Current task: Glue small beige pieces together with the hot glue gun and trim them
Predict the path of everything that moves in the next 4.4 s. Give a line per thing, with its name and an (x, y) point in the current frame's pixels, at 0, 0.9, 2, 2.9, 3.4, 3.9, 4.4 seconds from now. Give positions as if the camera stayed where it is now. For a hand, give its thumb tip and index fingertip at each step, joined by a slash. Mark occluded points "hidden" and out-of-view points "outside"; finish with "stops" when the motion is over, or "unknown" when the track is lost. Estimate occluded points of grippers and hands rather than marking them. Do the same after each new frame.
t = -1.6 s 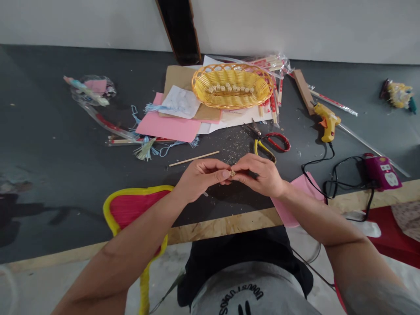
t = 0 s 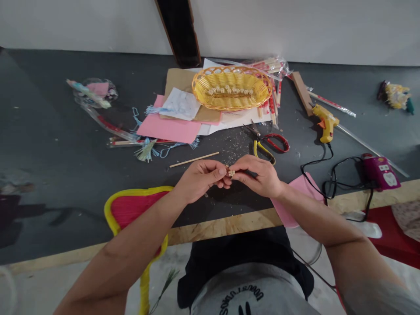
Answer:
right hand: (233, 177)/(228, 173) (232, 178)/(228, 173) (233, 176)/(226, 173) (240, 168)/(242, 178) (231, 181)/(224, 174) (230, 185)/(226, 175) (230, 182)/(228, 174)

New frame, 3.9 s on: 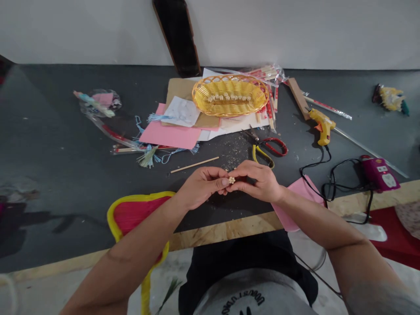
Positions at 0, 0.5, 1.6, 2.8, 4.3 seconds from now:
small cluster of beige pieces: (232, 180) (232, 180) (224, 170) (227, 173) (230, 177)
left hand: (234, 182)/(230, 185) (235, 183)/(227, 184) (225, 172)/(226, 172) (229, 175)/(230, 174) (233, 180)/(232, 169)
right hand: (230, 189)/(226, 179) (230, 186)/(228, 178) (235, 176)/(229, 170) (231, 182)/(228, 171) (233, 180)/(230, 180)

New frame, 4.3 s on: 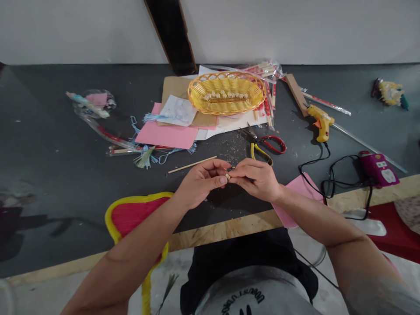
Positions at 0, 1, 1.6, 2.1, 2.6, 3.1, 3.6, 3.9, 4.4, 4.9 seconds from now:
left hand: (230, 179)/(229, 168) (229, 178)/(225, 174) (229, 178)/(225, 177) (226, 173)/(225, 170) (231, 180)/(226, 182) (231, 181)/(224, 184) (228, 176)/(227, 179) (229, 178)/(224, 185) (232, 179)/(228, 178) (229, 176)/(228, 177)
right hand: (231, 180)/(227, 179) (231, 176)/(229, 177) (230, 177)/(229, 180) (229, 182)/(226, 176) (230, 184)/(224, 175) (229, 185)/(221, 178) (231, 180)/(223, 169) (230, 181)/(222, 175) (233, 175)/(229, 178) (234, 175)/(228, 172)

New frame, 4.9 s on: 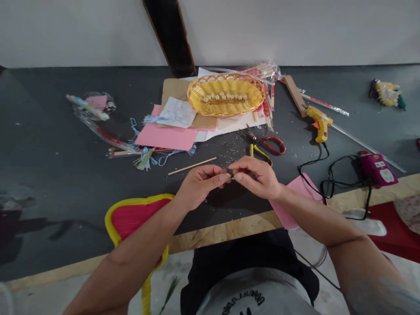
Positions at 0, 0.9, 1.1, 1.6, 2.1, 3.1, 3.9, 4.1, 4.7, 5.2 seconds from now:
small cluster of beige pieces: (232, 175) (247, 130) (247, 120) (240, 86) (231, 97) (233, 98) (237, 98) (243, 98) stops
left hand: (229, 177)/(228, 179) (222, 171)/(226, 171) (223, 172)/(226, 173) (223, 174)/(227, 176) (222, 176)/(228, 177) (224, 177)/(228, 178) (224, 178)/(229, 179) (224, 177)/(229, 178) (217, 169)/(221, 166) (206, 152)/(206, 148)
right hand: (234, 176)/(228, 173) (247, 134)/(245, 128) (246, 122)/(245, 119) (242, 85)/(238, 85) (231, 91)/(225, 91) (235, 90)/(226, 91) (240, 95)/(229, 94) (239, 91)/(231, 92) (273, 103)/(260, 103) (256, 177)/(249, 173)

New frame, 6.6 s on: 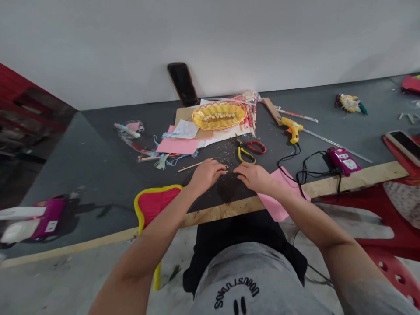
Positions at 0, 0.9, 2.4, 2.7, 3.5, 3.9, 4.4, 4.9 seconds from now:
thin wooden stick: (196, 164) (212, 161) (198, 157) (197, 156) (208, 157) stops
scissors with red and yellow handles: (248, 150) (248, 150) (246, 150) (248, 146) (228, 159) stops
left hand: (224, 171)/(225, 171) (222, 159)/(224, 161) (206, 152)/(210, 151) (206, 151)/(209, 152) (214, 153)/(215, 154) stops
right hand: (239, 176)/(234, 174) (237, 159)/(234, 161) (245, 153)/(245, 144) (250, 150)/(246, 142) (221, 166)/(220, 151) (221, 171)/(218, 154) (224, 167)/(221, 153) (221, 170)/(220, 154)

